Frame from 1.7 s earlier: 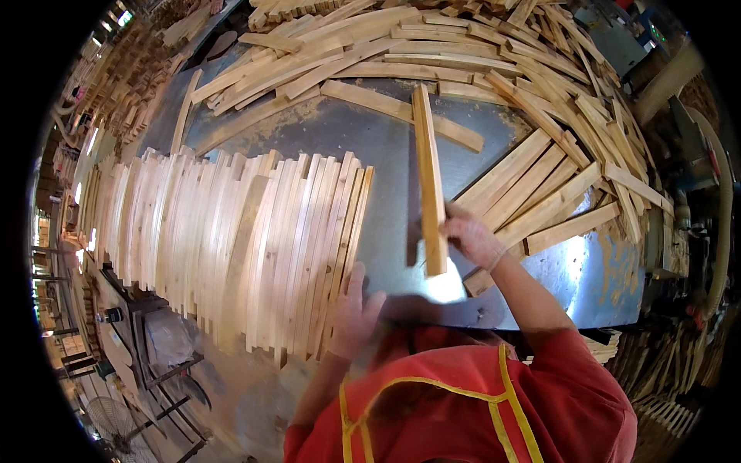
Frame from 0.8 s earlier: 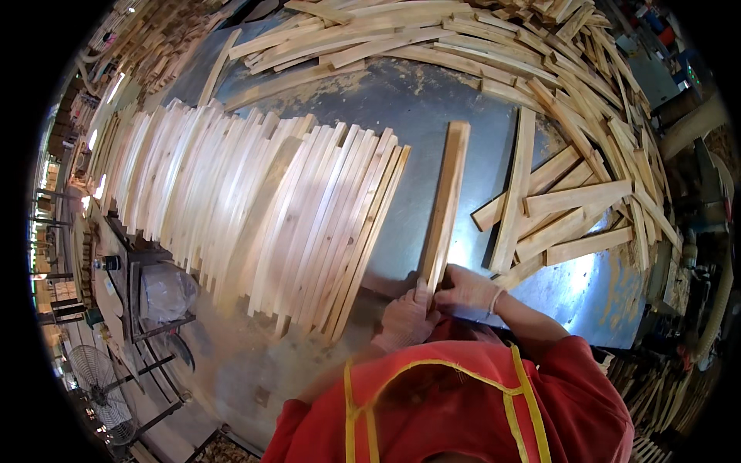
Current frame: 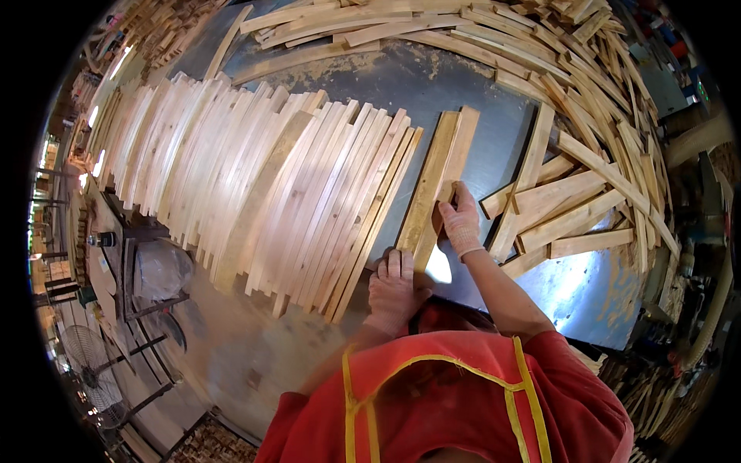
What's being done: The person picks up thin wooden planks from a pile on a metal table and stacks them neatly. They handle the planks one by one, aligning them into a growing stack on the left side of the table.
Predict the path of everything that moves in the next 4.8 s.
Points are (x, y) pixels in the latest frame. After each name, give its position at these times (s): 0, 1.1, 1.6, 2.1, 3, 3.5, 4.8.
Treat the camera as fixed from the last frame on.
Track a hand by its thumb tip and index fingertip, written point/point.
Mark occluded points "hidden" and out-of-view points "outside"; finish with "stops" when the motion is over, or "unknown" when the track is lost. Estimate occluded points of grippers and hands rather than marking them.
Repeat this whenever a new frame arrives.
tan wooden plank: (427, 191) (323, 177) (286, 179) (277, 180) hidden hidden hidden
row of aligned wooden planks: (333, 208) (333, 208) (333, 208) (333, 208) (293, 216) (340, 212) (232, 188)
left hand: (424, 293)/(406, 249) (306, 261)/(291, 219) (272, 252)/(239, 227) (269, 250)/(236, 232) (198, 212)/(171, 205) (276, 289)/(288, 284) (195, 195)/(182, 184)
right hand: (440, 201)/(452, 187) (366, 248)/(388, 218) (475, 206)/(483, 188) (545, 149)/(544, 125) (391, 233)/(405, 218) (391, 233)/(411, 206) (285, 202)/(301, 200)

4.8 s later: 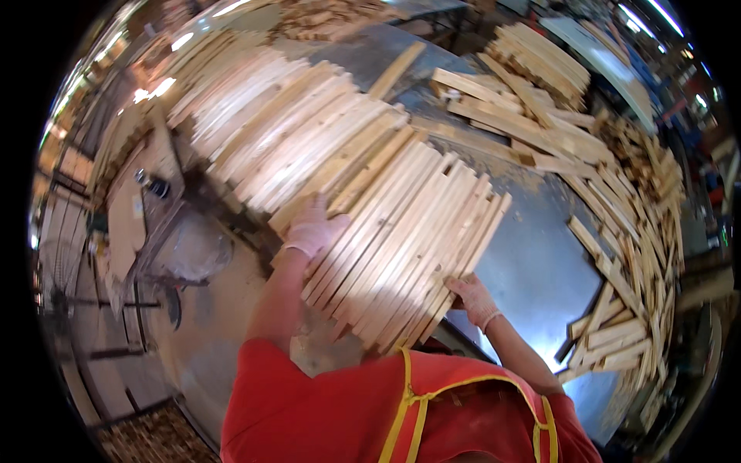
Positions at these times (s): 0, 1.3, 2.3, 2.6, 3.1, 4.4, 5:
row of aligned wooden planks: (403, 241) (409, 239) (434, 249) stops
light wooden plank: hidden hidden (570, 307) (523, 278) (464, 268) hidden hidden
golden wooden plank: hidden hidden hidden hidden hidden (544, 301) (477, 280)
left hand: (339, 219)/(319, 193) (343, 219)/(342, 181) (519, 335)/(533, 305) (474, 317)/(475, 293) (472, 309)/(486, 280) (431, 360)/(425, 336) (482, 351)/(490, 319)
right hand: (446, 278)/(450, 277) (413, 288)/(433, 273) (559, 314)/(561, 298) (566, 325)/(577, 308) (602, 337)/(606, 322) (538, 299)/(537, 292) (587, 289)/(598, 275)

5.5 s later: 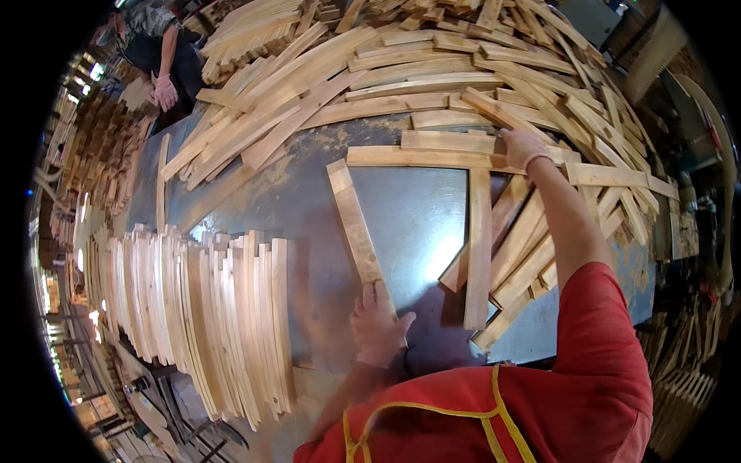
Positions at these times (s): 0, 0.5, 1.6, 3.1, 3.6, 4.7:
flat wooden plank: (478, 245) (478, 245) (478, 245) (478, 245) (477, 218) hidden
light wooden plank: (364, 247) (336, 261) hidden hidden hidden hidden
pair of long wooden planks: (457, 153) (395, 201) hidden hidden hidden hidden
tan wooden plank: hidden hidden (473, 279) (308, 319) hidden hidden
yellowish wooden plank: hidden hidden (618, 263) (618, 263) (561, 223) hidden
left hand: (410, 316)/(378, 282) (361, 325)/(343, 303) (417, 343)/(405, 315) (330, 365)/(309, 342) (441, 295)/(429, 257) (352, 384)/(323, 363)
right hand: (504, 156)/(503, 137) (412, 238)/(411, 190) (498, 283)/(517, 257) (425, 266)/(431, 240) (559, 204)/(585, 195) (447, 274)/(437, 249)

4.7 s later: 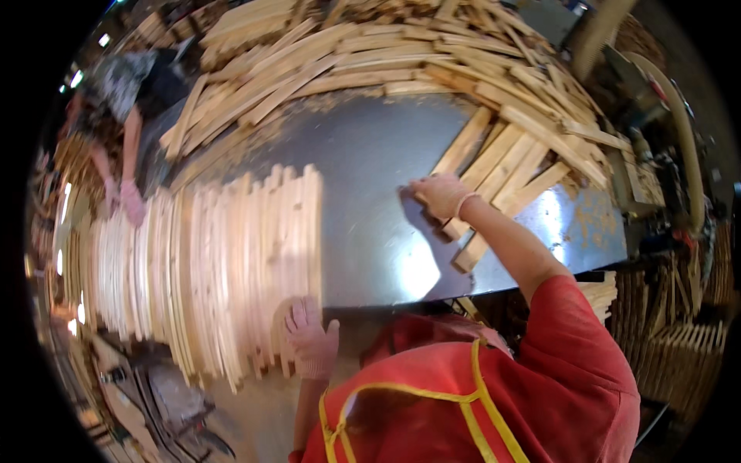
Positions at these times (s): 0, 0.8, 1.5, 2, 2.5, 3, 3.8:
thin wooden plank: hidden (469, 98) (315, 256) (327, 257) hidden hidden hidden
pale wooden plank: hidden (578, 149) (578, 149) (557, 147) (519, 168) hidden hidden
narrow wooden plank: hidden hidden hidden hidden hidden (543, 227) (349, 234)
left hand: (337, 324)/(308, 298) (439, 260)/(427, 226) (327, 319)/(302, 294) (405, 280)/(391, 242) (459, 222)/(452, 184) (410, 298)/(390, 270) (358, 306)/(331, 277)
right hand: (424, 205)/(413, 185) (488, 149)/(495, 133) (505, 203)/(500, 199) (510, 173)/(510, 178) (543, 154)/(553, 146) (538, 220)/(548, 179) (343, 270)/(356, 257)

